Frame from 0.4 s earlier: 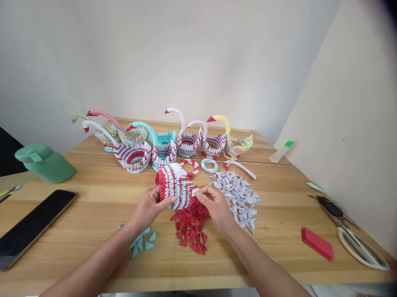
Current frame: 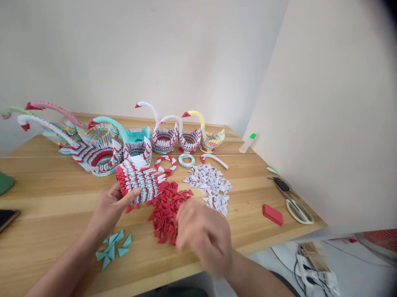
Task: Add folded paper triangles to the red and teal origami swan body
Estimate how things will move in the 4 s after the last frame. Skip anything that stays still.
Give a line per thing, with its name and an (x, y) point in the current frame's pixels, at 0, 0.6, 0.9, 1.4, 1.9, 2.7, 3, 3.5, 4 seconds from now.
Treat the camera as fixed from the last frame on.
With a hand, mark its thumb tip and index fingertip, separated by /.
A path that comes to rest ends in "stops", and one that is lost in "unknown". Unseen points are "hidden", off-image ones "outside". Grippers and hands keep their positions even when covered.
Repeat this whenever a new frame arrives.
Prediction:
right hand: (191, 233)/(178, 253) outside (203, 223)/(196, 221) (238, 198)/(230, 194) (233, 198)/(226, 196) (232, 213)/(223, 212) (217, 192)/(207, 190) (214, 175)/(203, 179) (193, 171)/(191, 172)

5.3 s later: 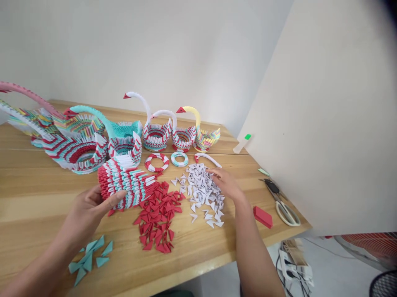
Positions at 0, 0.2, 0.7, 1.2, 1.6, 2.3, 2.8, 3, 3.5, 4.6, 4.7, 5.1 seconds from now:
left hand: (126, 195)/(119, 194) (125, 193)/(121, 192) (127, 193)/(122, 191) (126, 192)/(122, 189) (127, 192)/(124, 188) (127, 193)/(116, 201) (127, 194)/(119, 195) (127, 194)/(121, 193) (127, 193)/(118, 197) (124, 192)/(119, 186) stops
right hand: (212, 176)/(205, 172) (206, 181)/(199, 176) (212, 174)/(206, 172) (206, 183)/(203, 182) (205, 183)/(202, 186) (203, 179)/(199, 173) (202, 178)/(201, 177) (201, 176)/(201, 177) (202, 174)/(198, 169) (208, 174)/(203, 174) (209, 177)/(205, 176) (211, 187)/(204, 186)

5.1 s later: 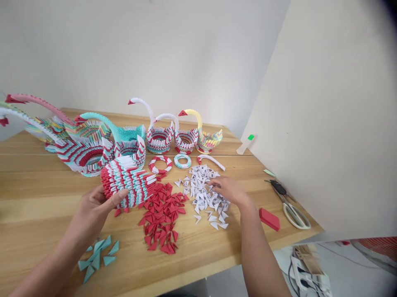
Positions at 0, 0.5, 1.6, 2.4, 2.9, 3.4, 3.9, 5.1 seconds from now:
red, teal and white origami swan body: (127, 182) (128, 182) (134, 184) (137, 187) stops
white folded paper triangle: hidden hidden (182, 183) (171, 187) (171, 191) (170, 195) stops
left hand: (130, 191)/(128, 187) (129, 188)/(129, 184) (130, 192)/(133, 188) (136, 196)/(136, 196) (134, 194)/(136, 193) (135, 197)/(138, 194) (136, 200)/(138, 197) (138, 201)/(138, 197)
right hand: (216, 189)/(209, 188) (210, 181)/(210, 184) (181, 183)/(183, 183) (176, 187)/(178, 188) (171, 189)/(174, 192) (171, 194)/(175, 195) (170, 196)/(176, 195) (168, 198)/(174, 194)

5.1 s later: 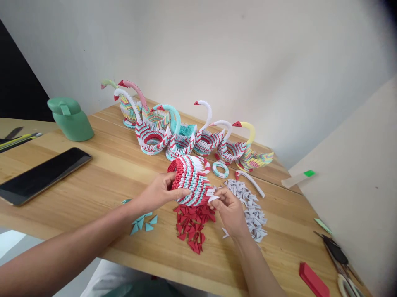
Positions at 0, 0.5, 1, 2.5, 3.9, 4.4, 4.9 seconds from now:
right hand: (209, 200)/(214, 199) (212, 197)/(214, 196) (218, 194)/(217, 196) (214, 195)/(213, 197) (212, 198)/(208, 196) (209, 198)/(205, 195) (211, 196)/(208, 192)

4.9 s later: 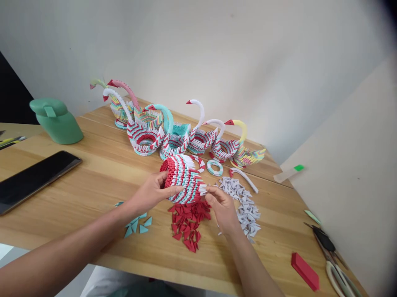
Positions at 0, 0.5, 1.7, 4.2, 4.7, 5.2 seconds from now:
red, teal and white origami swan body: (182, 179) (184, 181) (178, 176) hidden (174, 174) (179, 174)
white folded paper triangle: (203, 192) (204, 193) (198, 189) hidden (192, 187) (197, 186)
right hand: (205, 194)/(202, 190) (204, 195)/(203, 198) (262, 185)/(255, 182) (247, 202)/(242, 198) (251, 202)/(245, 198) (254, 198)/(247, 192)

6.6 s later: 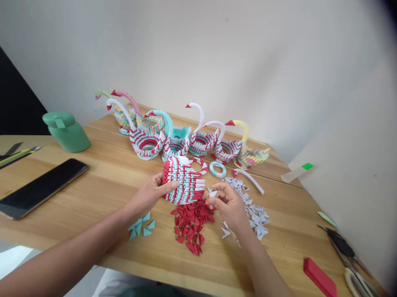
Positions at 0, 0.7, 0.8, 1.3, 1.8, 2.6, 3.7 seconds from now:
left hand: (180, 182)/(181, 178) (182, 189)/(185, 178) (182, 189)/(185, 179) (183, 191)/(187, 179) (184, 191)/(187, 183) (183, 191)/(185, 184) (184, 195)/(184, 189)
right hand: (207, 198)/(209, 189) (212, 194)/(212, 194) (213, 196)/(213, 195) (210, 195)/(211, 194) (209, 195)/(210, 194) (210, 195)/(209, 194) (211, 197)/(212, 198)

